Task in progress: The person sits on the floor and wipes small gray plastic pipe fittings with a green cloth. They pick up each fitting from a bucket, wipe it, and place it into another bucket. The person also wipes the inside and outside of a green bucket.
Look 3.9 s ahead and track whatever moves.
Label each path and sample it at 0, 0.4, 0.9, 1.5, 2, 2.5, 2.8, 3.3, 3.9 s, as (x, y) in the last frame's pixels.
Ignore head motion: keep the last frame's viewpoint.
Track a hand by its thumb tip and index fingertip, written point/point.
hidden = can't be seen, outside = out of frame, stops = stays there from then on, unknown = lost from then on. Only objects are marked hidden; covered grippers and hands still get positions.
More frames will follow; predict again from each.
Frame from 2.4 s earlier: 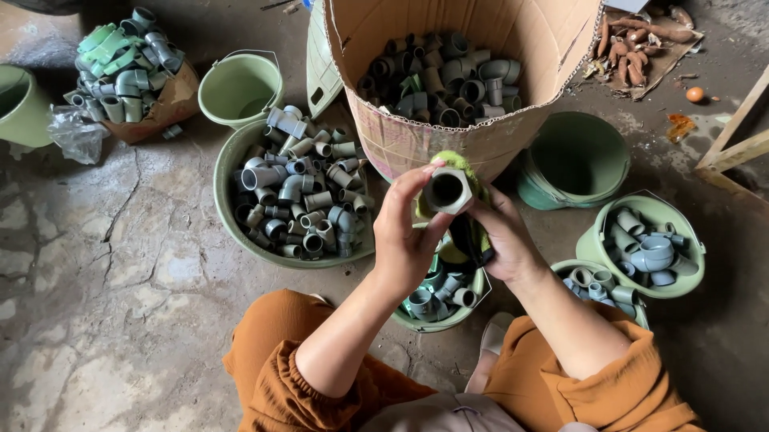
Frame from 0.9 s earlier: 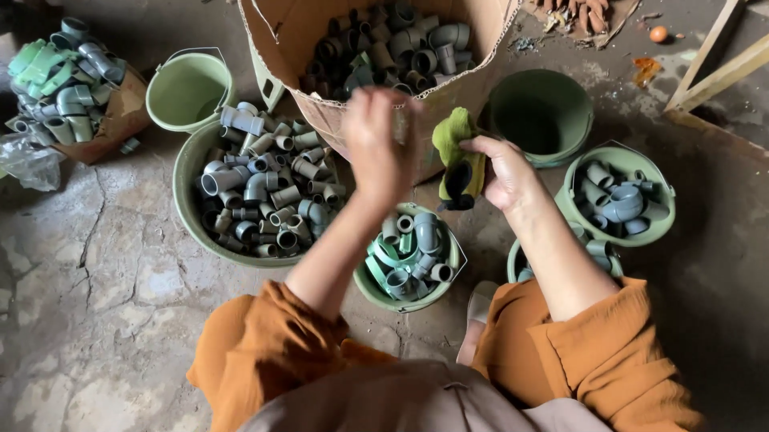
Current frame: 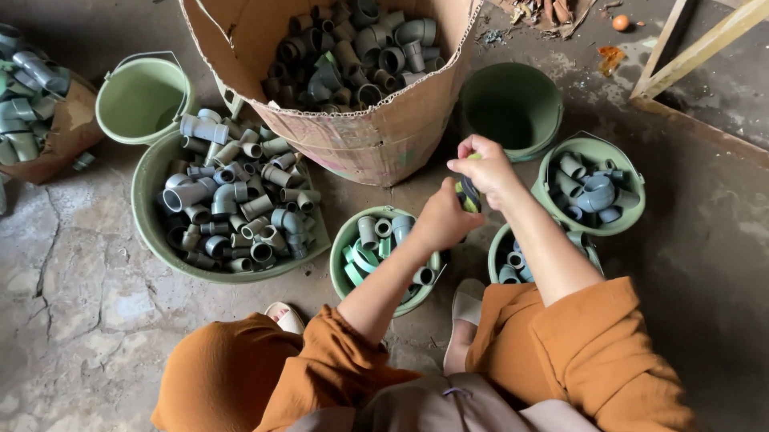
lime green cloth with dark trim: (469, 192) (472, 180) hidden hidden (429, 176) (422, 179) (394, 193) (414, 187) (448, 154)
left hand: (488, 220)/(459, 200) (488, 164)/(483, 187) (438, 205)/(429, 188) (432, 193)/(429, 194) (438, 200)/(416, 196) (435, 198)/(415, 169) (396, 184)/(377, 161) (400, 188)/(391, 174) (406, 207)/(400, 227)
right hand: (448, 165)/(457, 157) (471, 129)/(463, 128) (431, 156)/(435, 164) (427, 163)/(429, 167) (420, 136)/(426, 148) (430, 179)/(433, 157) (402, 195)/(397, 181) (421, 164)/(410, 144) (449, 136)/(448, 135)

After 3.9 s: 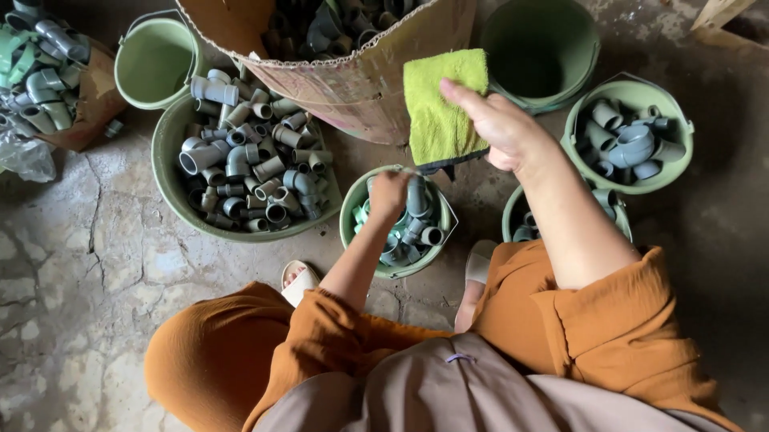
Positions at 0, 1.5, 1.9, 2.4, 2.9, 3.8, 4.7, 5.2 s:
lime green cloth with dark trim: (446, 108) (352, 99) (353, 114) (382, 127) (378, 115) (308, 166) (324, 123) (329, 128)
blue-gray pipe elbow: (417, 196) (339, 164) (309, 148) (259, 127) (332, 139) (248, 126) (302, 138) (305, 144)
left hand: (413, 169)/(406, 191) (358, 188)/(338, 152) (321, 142)/(317, 137) (255, 114)/(279, 107) (337, 153)/(313, 112) (222, 124)/(259, 114) (320, 161)/(306, 124) (282, 149)/(310, 136)
right hand: (441, 86)/(449, 86) (349, 115)/(352, 108) (362, 138)/(369, 144) (376, 122)/(382, 121) (388, 104)/(380, 79) (318, 194)/(295, 181) (329, 153)/(321, 99) (330, 160)/(338, 99)

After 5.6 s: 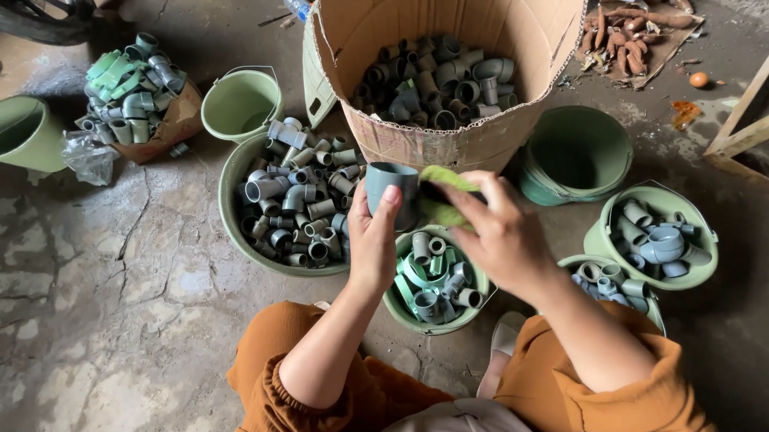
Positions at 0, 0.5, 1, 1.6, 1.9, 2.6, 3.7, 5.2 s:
lime green cloth with dark trim: (446, 196) (468, 212) (477, 198) (521, 171) (542, 154) (543, 150) (491, 173) (509, 225)
blue-gray pipe elbow: (393, 193) (418, 193) (401, 187) (398, 106) (428, 108) hidden (464, 88) (464, 88)
mint green U-shaped pipe clamp: hidden hidden hidden (420, 286) (420, 286) hidden (442, 205) (446, 148)
left hand: (396, 187)/(394, 173) (407, 191)/(398, 176) (373, 166)/(409, 161) (423, 119)/(373, 87) (437, 122)/(418, 91) (438, 259)/(418, 267) (451, 225)/(441, 229) (397, 207)/(410, 204)
right hand: (451, 223)/(441, 189) (427, 240)/(444, 182) (458, 215)/(470, 180) (502, 175)/(506, 173) (527, 152)/(551, 149) (524, 146)/(565, 148) (482, 170)/(493, 166) (509, 207)/(465, 190)

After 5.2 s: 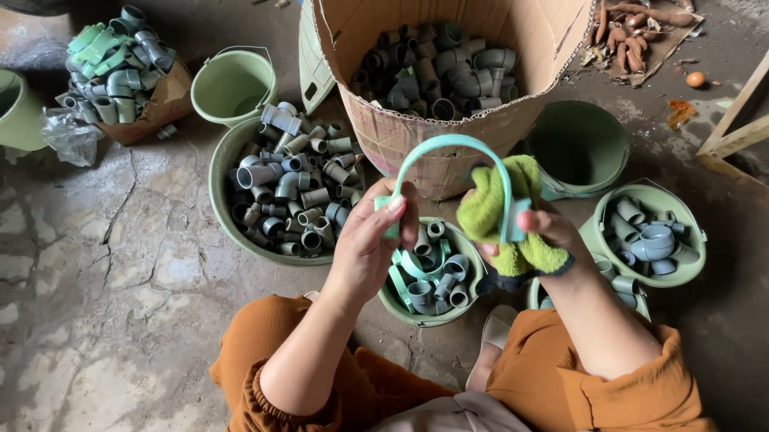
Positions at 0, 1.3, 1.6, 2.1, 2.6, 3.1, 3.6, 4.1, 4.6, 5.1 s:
lime green cloth with dark trim: (511, 222) (476, 204) (519, 182) (472, 195) (483, 190) (449, 184) (437, 186) (423, 246) (478, 277) (512, 169)
mint green U-shaped pipe clamp: (452, 142) (427, 166) (426, 164) (422, 178) (425, 209) (424, 218) (439, 202) (420, 191) (384, 190) (482, 121)
left hand: (399, 201)/(412, 199) (384, 184)/(398, 195) (383, 198)/(383, 178) (400, 209)/(409, 205) (415, 217)/(425, 213) (411, 223)/(427, 226) (413, 216)/(431, 216) (372, 216)/(415, 209) (374, 182)/(389, 186) (377, 189)/(404, 198)
right hand: (512, 204)/(467, 185) (461, 203)/(469, 194) (514, 164)/(509, 170) (477, 199)/(458, 181) (469, 203)/(454, 191) (446, 207)/(426, 195) (445, 203)/(424, 192) (423, 243)/(402, 226) (466, 269)/(429, 250) (513, 167)/(531, 122)

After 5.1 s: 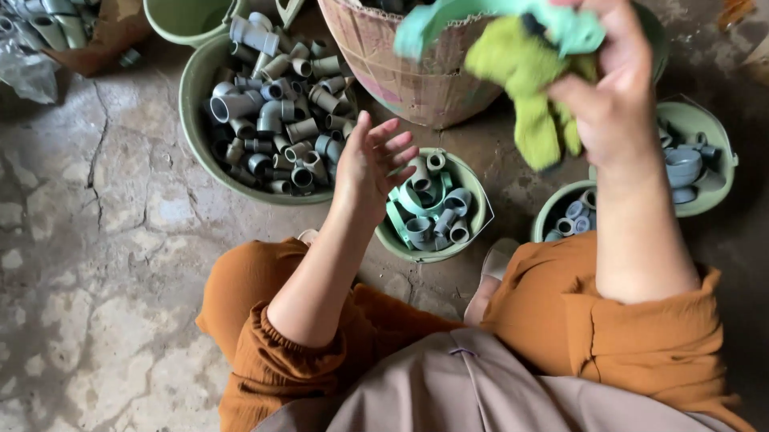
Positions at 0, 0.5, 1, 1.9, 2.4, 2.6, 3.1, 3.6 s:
lime green cloth with dark trim: (529, 82) (495, 59) (504, 59) (424, 98) (462, 137) (467, 150) (458, 91) (429, 106)
mint green U-shaped pipe clamp: (493, 12) hidden hidden outside stops
mint green U-shaped pipe clamp: (411, 204) (411, 204) (411, 186) (363, 77) (403, 132) (396, 146) (408, 117) (368, 153)
left hand: (365, 115)/(397, 125) (407, 215)/(417, 200) (420, 208)/(420, 208) (335, 102)/(346, 117) (391, 125)/(389, 150) (390, 130)/(381, 146) (395, 115)/(402, 147) (365, 110)/(416, 149)
right hand: (530, 78)/(560, 11) (481, 48)/outside (495, 54)/outside (440, 130)/(402, 114) (438, 134)/(436, 120) (432, 167)/(458, 156) (458, 117)/(436, 80) (443, 133)/(412, 100)

